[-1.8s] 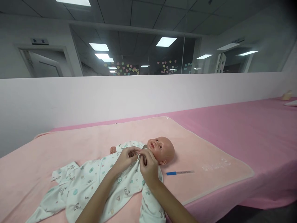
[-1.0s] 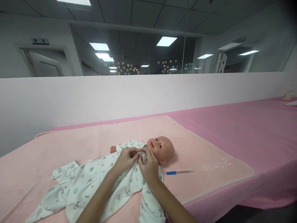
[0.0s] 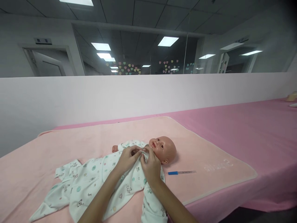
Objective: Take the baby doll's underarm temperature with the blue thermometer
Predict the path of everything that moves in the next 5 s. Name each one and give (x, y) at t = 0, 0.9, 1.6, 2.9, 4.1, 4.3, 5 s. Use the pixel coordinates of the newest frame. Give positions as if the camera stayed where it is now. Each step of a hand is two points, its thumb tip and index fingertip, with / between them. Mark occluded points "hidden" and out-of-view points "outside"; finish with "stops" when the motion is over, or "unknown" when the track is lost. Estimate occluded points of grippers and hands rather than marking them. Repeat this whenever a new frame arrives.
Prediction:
left hand: (141, 152)/(144, 150) (141, 155)/(145, 150) (142, 152)/(144, 152) (132, 163)/(135, 159) (132, 164)/(133, 164) (133, 165)/(134, 165) (117, 187)/(106, 201)
right hand: (145, 155)/(144, 149) (145, 156)/(143, 151) (146, 156)/(143, 150) (142, 157)/(138, 155) (136, 164)/(134, 163) (135, 162)/(134, 162) (136, 163)/(135, 165)

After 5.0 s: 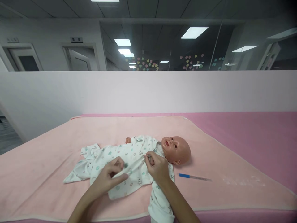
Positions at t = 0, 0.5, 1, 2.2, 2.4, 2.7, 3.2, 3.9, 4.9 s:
left hand: (129, 173)/(118, 182) (145, 161)/(146, 158) (143, 160)/(144, 161) (141, 161)/(145, 157) (141, 161)/(145, 157) (141, 161)/(145, 156) (140, 160)/(146, 156) (141, 161)/(139, 169) (134, 165)/(132, 163)

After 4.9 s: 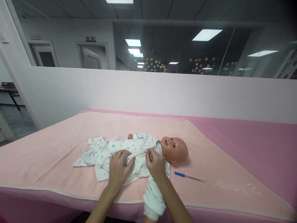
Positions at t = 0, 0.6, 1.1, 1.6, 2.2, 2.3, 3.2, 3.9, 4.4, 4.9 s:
white patterned baby shirt: (139, 159) (135, 161) (136, 160) (137, 159) (136, 159) (138, 160) (138, 161) (136, 162) (134, 162) (133, 163)
left hand: (134, 158)/(132, 156) (132, 160)/(131, 159) (132, 161)/(131, 159) (130, 162)/(133, 162) (127, 162)/(131, 159) (130, 161)/(134, 160) (123, 161)/(128, 157) (122, 158)/(121, 157) (117, 157)/(118, 154) (117, 156)/(120, 154)
right hand: (149, 152)/(147, 153) (136, 157)/(134, 158) (136, 156)/(135, 157) (138, 156)/(136, 156) (138, 158)/(136, 158) (138, 157)/(136, 158) (140, 153)/(137, 153) (150, 151)/(146, 145) (162, 160)/(158, 153) (200, 180)/(198, 181)

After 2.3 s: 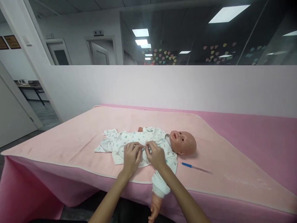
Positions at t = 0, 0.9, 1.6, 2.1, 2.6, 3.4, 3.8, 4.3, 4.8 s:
blue-tipped thermometer: (196, 168) (196, 168) (196, 168) (196, 168) (193, 166) (221, 113) (185, 128) (165, 160) (183, 135)
left hand: (141, 149)/(144, 149) (135, 149)/(138, 146) (133, 146)/(132, 146) (129, 146)/(130, 143) (129, 145)/(132, 144) (129, 147)/(132, 145) stops
right hand: (148, 147)/(146, 147) (150, 144)/(147, 143) (158, 142)/(154, 137) (170, 150)/(166, 144) (205, 170)/(203, 171) (207, 116)/(198, 123) (178, 129)/(172, 135) (174, 137)/(162, 148) (175, 130)/(172, 147)

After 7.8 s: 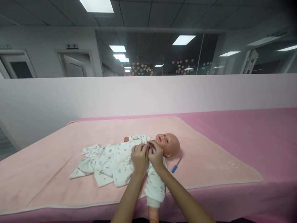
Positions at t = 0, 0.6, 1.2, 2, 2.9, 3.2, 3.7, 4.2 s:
left hand: (148, 147)/(149, 144) (147, 147)/(148, 144) (147, 148)/(148, 146) (138, 153)/(139, 150) (138, 153)/(140, 152) stops
right hand: (152, 148)/(147, 143) (152, 145)/(148, 142) (152, 147)/(147, 146) (155, 147)/(151, 143) (144, 152)/(140, 152) (143, 152)/(139, 152) (143, 152)/(141, 154) (145, 151)/(143, 154)

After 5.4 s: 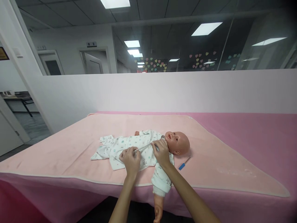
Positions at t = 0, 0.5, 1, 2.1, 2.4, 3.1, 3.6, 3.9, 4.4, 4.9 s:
blue-tipped thermometer: (185, 163) (185, 163) (185, 163) (185, 163) (187, 163) (178, 146) hidden hidden hidden hidden
left hand: (137, 151)/(138, 151) (139, 150)/(141, 149) (140, 151)/(140, 149) (148, 136)/(150, 133) (160, 145)/(160, 143) (150, 124)/(148, 124) (153, 129)/(153, 128) (143, 132)/(145, 128) (146, 141)/(143, 141) (146, 131)/(144, 135)
right hand: (153, 144)/(152, 146) (153, 144)/(152, 146) (154, 144)/(152, 146) (184, 157)/(178, 155) (196, 161)/(188, 157) (190, 143)/(187, 147) (154, 130)/(155, 128) (155, 130)/(156, 129) (166, 137)/(163, 139) (176, 129)/(173, 130)

